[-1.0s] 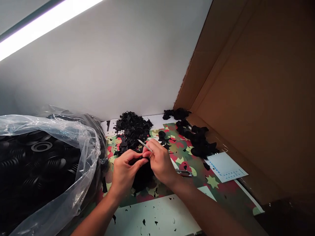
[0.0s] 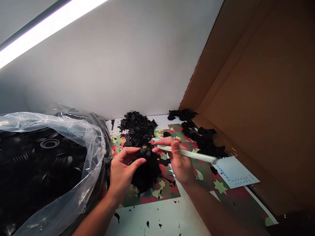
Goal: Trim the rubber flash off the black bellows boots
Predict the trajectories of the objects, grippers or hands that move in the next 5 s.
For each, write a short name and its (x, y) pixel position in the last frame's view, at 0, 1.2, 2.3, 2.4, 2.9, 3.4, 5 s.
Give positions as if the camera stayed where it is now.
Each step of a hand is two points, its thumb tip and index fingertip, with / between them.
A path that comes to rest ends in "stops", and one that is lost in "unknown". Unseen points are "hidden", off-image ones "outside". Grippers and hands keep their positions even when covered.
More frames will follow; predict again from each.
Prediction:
white stick-shaped trimming tool: (185, 153) (169, 145) (187, 129) (174, 132) (176, 138) (167, 141) (182, 130)
black rubber bellows boot: (144, 153) (138, 153) (170, 136) (163, 140) (146, 152) (142, 157) (147, 168)
left hand: (145, 159)/(140, 152) (139, 156)/(132, 152) (151, 163)/(143, 141) (148, 159)/(144, 140) (147, 158)/(145, 146) (147, 160)/(143, 152) (155, 171)/(146, 171)
right hand: (171, 140)/(155, 144) (165, 143)/(165, 147) (164, 131)/(167, 138) (160, 135)/(164, 140) (156, 143)/(152, 144) (148, 155)/(148, 153) (167, 135)/(170, 143)

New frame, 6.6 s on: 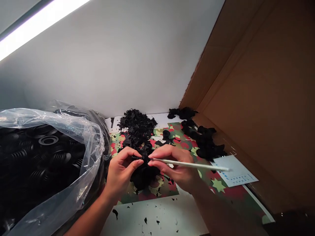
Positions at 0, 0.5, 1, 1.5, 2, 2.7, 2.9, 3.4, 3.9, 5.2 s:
white stick-shaped trimming tool: (190, 165) (183, 178) (178, 187) (186, 166) (168, 152) (181, 150) (176, 148) (159, 159) (170, 150) (147, 165)
black rubber bellows boot: (141, 159) (140, 159) (140, 160) (140, 157) (141, 158) (133, 154) (133, 155) (142, 164) (16, 168) hidden
left hand: (142, 159)/(140, 160) (142, 160)/(141, 160) (141, 159)/(141, 159) (143, 160)/(140, 158) (147, 162)/(144, 154) (128, 146)/(140, 149) (129, 147)/(141, 148) (139, 163)/(144, 157) (44, 155)/(47, 145) (137, 158)/(133, 145)
right hand: (154, 161)/(153, 161) (151, 166)/(148, 170) (150, 165)/(148, 169) (160, 144)/(160, 151) (145, 156)/(149, 165) (163, 139)/(154, 153) (161, 139)/(154, 147) (141, 170)/(154, 170) (156, 151)/(154, 160) (140, 164)/(132, 156)

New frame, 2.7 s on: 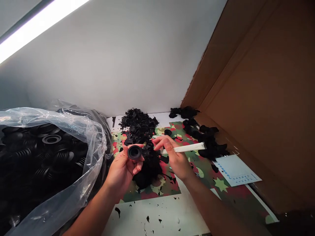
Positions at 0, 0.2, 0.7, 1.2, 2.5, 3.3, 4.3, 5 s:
white stick-shaped trimming tool: (183, 149) (178, 147) (162, 158) (172, 149) (149, 163) (146, 155) (151, 166) (145, 163)
black rubber bellows boot: (135, 153) (135, 153) (145, 163) (22, 166) hidden hidden hidden hidden
left hand: (130, 144)/(142, 148) (132, 145)/(143, 147) (141, 162)/(146, 156) (48, 153)/(52, 144) (139, 156)/(135, 144) (148, 161)/(154, 158) (151, 156)/(149, 163) (151, 135)/(146, 149)
right hand: (166, 138)/(156, 152) (164, 138)/(156, 146) (144, 168)/(156, 169) (159, 150)/(156, 159) (142, 163)/(134, 154) (154, 154)/(151, 158) (148, 158)/(152, 165) (149, 151)/(154, 159)

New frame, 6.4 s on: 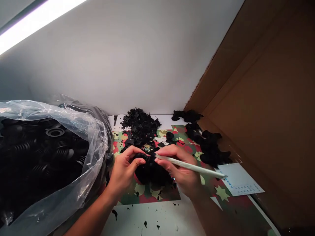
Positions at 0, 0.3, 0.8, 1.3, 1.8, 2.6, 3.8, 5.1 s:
white stick-shaped trimming tool: (190, 167) (187, 173) (182, 179) (181, 172) (183, 150) (184, 181) (190, 155) (186, 172)
black rubber bellows boot: (146, 159) (146, 161) (145, 160) (146, 170) (148, 159) (143, 160) (148, 155) (146, 154)
left hand: (145, 158)/(145, 157) (146, 159)/(146, 161) (147, 159)/(144, 164) (153, 167)/(152, 173) (150, 162)/(148, 155) (146, 159)/(145, 161) (149, 159)/(146, 151) (146, 153)/(145, 146)
right hand: (163, 159)/(159, 157) (155, 163)/(157, 166) (153, 162)/(153, 169) (163, 150)/(157, 152) (161, 152)/(157, 157) (152, 166)/(155, 171) (161, 150)/(168, 159) (153, 160)/(156, 168)

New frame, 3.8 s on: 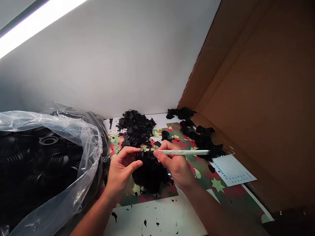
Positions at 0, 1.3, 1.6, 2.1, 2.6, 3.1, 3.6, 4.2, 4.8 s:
white stick-shaped trimming tool: (182, 152) (178, 169) (175, 175) (188, 144) (161, 177) (163, 173) (159, 148) (150, 172) (147, 185)
black rubber bellows boot: (143, 156) (141, 154) (139, 154) (137, 153) (141, 156) (146, 158) (139, 162) (139, 165) (140, 162)
left hand: (144, 160)/(140, 152) (140, 154)/(140, 147) (141, 155)/(138, 150) (136, 153)/(133, 146) (141, 157)/(141, 152) (141, 168)/(147, 177) (143, 156)/(140, 162) (144, 164)/(148, 155) (145, 163)/(146, 161)
right hand: (154, 150)/(162, 158) (148, 160)/(151, 167) (146, 161)/(147, 167) (166, 138)/(168, 144) (141, 160)/(144, 164) (148, 168)/(152, 170) (153, 144)/(158, 152) (140, 161)/(148, 161) (147, 164)/(156, 171)

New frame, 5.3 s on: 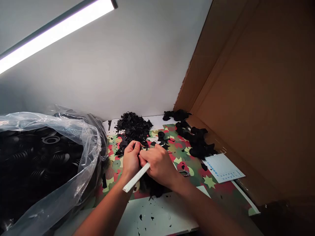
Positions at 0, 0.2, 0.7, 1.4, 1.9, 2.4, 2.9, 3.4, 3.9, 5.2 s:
white stick-shaped trimming tool: (137, 177) (139, 169) (146, 165) (163, 154) (165, 146) (181, 151) (175, 171) (169, 179) (174, 155) (176, 158)
black rubber bellows boot: (141, 151) (143, 148) (141, 136) (139, 154) (139, 155) (137, 150) (136, 149) (137, 150) stops
left hand: (144, 140)/(138, 150) (146, 132)/(142, 145) (142, 132)/(141, 129) (143, 157)/(141, 150) (144, 157)/(141, 151) (136, 153)/(135, 146) (137, 154)/(135, 145) (139, 155)/(135, 147) (138, 153)/(132, 152) (139, 155)/(131, 147)
right hand: (142, 157)/(145, 166) (146, 152)/(147, 160) (138, 153)/(138, 164) (143, 150)/(148, 162) (144, 150)/(151, 161) (177, 138)/(154, 146) (146, 159)/(147, 160) (143, 161)/(140, 164) (148, 148)/(147, 152) (153, 144)/(152, 148)

